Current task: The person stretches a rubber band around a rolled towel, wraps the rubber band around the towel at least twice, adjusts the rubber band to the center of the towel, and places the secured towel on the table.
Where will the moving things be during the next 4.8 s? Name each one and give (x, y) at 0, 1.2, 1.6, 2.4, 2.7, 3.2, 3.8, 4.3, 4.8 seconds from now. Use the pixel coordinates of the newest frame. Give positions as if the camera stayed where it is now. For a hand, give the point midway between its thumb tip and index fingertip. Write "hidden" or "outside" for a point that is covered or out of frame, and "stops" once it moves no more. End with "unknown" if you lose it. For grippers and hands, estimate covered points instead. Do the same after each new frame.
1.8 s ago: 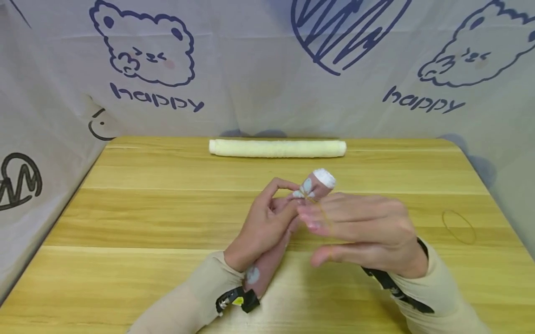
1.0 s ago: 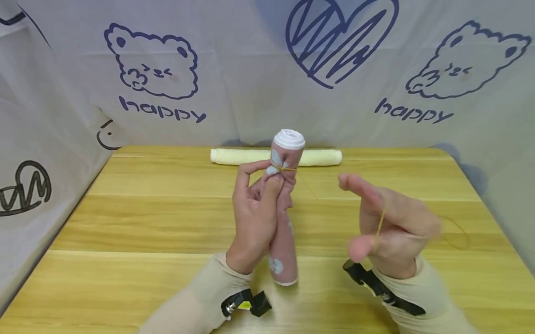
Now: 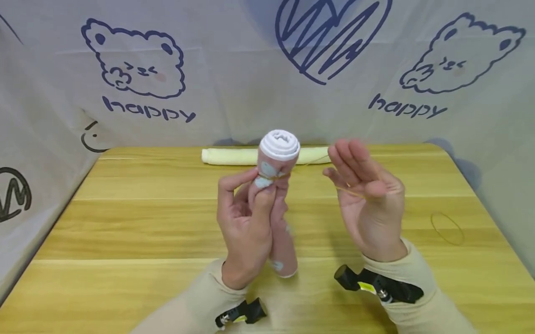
rolled pink floral towel: (278, 212) (278, 223) (273, 225) (275, 226) (274, 224) (277, 226) (277, 218) (274, 213) (280, 220)
yellow rubber band: (330, 186) (324, 195) (317, 207) (311, 218) (309, 219) (308, 221) (297, 213) (289, 204) (297, 206)
left hand: (265, 179) (303, 218) (300, 229) (307, 225) (306, 228) (300, 220) (289, 210) (284, 205) (292, 210)
right hand: (357, 165) (312, 191) (303, 204) (304, 223) (302, 225) (302, 219) (306, 206) (301, 193) (305, 191)

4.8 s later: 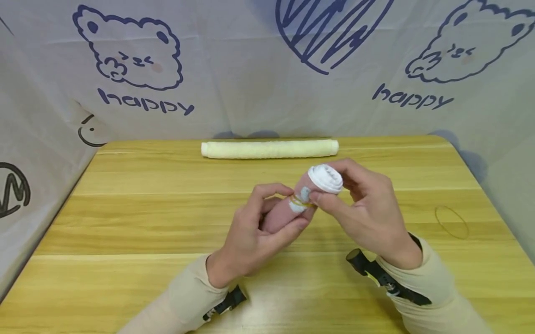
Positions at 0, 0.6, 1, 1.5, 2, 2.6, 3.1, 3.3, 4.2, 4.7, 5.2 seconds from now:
rolled pink floral towel: (282, 215) (294, 224) (312, 238) (314, 249) (305, 257) (304, 247) (301, 243) (305, 251) (307, 245) (300, 237) (290, 233)
yellow rubber band: (299, 201) (303, 205) (311, 215) (301, 223) (292, 231) (284, 209) (278, 212) (279, 210) (289, 216) (286, 215) (281, 214)
left hand: (294, 206) (301, 208) (302, 203) (300, 202) (297, 201) (277, 183) (277, 183) (279, 181) (282, 185) (275, 178) (267, 171)
right hand: (307, 186) (310, 188) (309, 195) (302, 201) (291, 205) (285, 208) (278, 215) (283, 208) (295, 212) (293, 213) (288, 215)

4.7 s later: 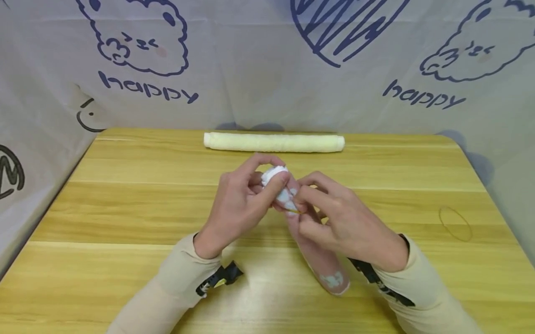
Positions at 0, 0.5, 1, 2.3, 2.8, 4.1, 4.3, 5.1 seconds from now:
rolled pink floral towel: (307, 235) (297, 231) (291, 231) (278, 222) (284, 211) (279, 236) (278, 240) (284, 243)
yellow rubber band: (293, 212) (288, 211) (282, 209) (275, 207) (280, 197) (276, 205) (277, 207) (282, 214)
left hand: (283, 173) (275, 166) (267, 160) (254, 150) (253, 152) (276, 179) (278, 181) (284, 182)
right hand: (300, 210) (295, 212) (293, 215) (288, 217) (278, 203) (280, 209) (281, 209) (291, 211)

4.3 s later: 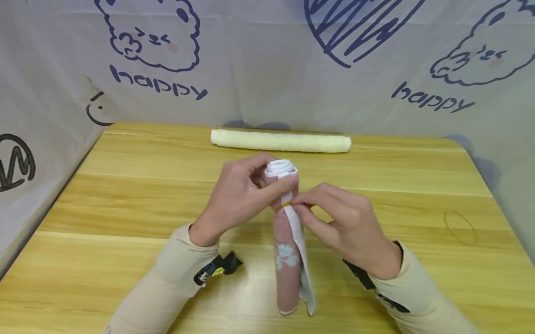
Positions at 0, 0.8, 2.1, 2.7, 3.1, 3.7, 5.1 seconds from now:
rolled pink floral towel: (287, 238) (292, 241) (281, 225) (279, 220) (287, 224) (286, 202) (288, 213)
yellow rubber band: (287, 205) (291, 212) (281, 225) (279, 229) (285, 229) (293, 209) (286, 206)
left hand: (287, 179) (292, 180) (278, 164) (270, 156) (274, 162) (264, 151) (276, 165)
right hand: (290, 207) (300, 209) (289, 234) (287, 240) (293, 228) (286, 209) (288, 204)

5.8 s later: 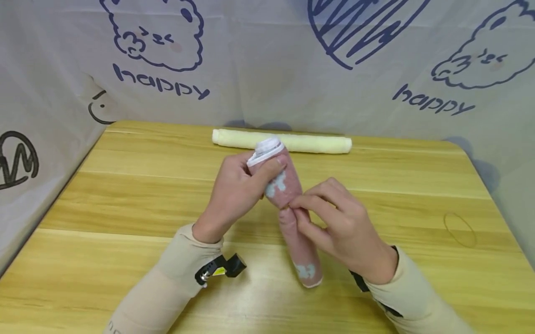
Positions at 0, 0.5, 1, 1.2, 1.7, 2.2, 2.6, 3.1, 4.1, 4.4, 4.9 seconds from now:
rolled pink floral towel: (291, 213) (292, 212) (290, 217) (292, 220) (288, 217) (281, 215) (278, 213) (287, 220) (286, 197) (284, 205) (281, 214)
yellow rubber band: (287, 207) (293, 214) (293, 219) (296, 223) (287, 224) (280, 226) (279, 230) (288, 231) (292, 207) (288, 214) (284, 221)
left hand: (280, 168) (284, 174) (286, 177) (288, 176) (280, 168) (274, 159) (270, 155) (277, 163) (261, 150) (252, 160) (253, 151)
right hand: (290, 206) (299, 209) (298, 214) (303, 223) (298, 229) (291, 237) (287, 242) (297, 229) (287, 210) (284, 216) (281, 226)

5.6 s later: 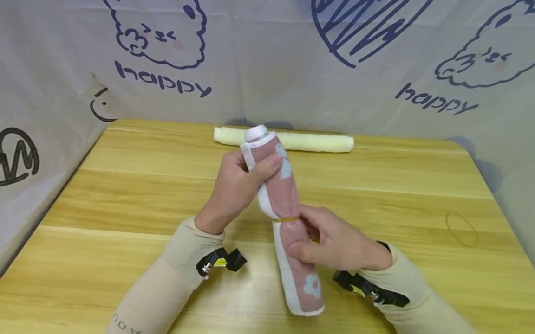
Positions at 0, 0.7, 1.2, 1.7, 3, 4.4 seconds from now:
rolled pink floral towel: (286, 221) (283, 211) (279, 206) (279, 207) (282, 185) (283, 197)
yellow rubber band: (286, 220) (281, 212) (279, 209) (282, 212) (287, 190) (284, 197)
left hand: (277, 161) (274, 154) (271, 151) (271, 150) (249, 140) (242, 196)
right hand: (281, 231) (284, 209) (277, 208) (284, 211) (288, 200) (319, 197)

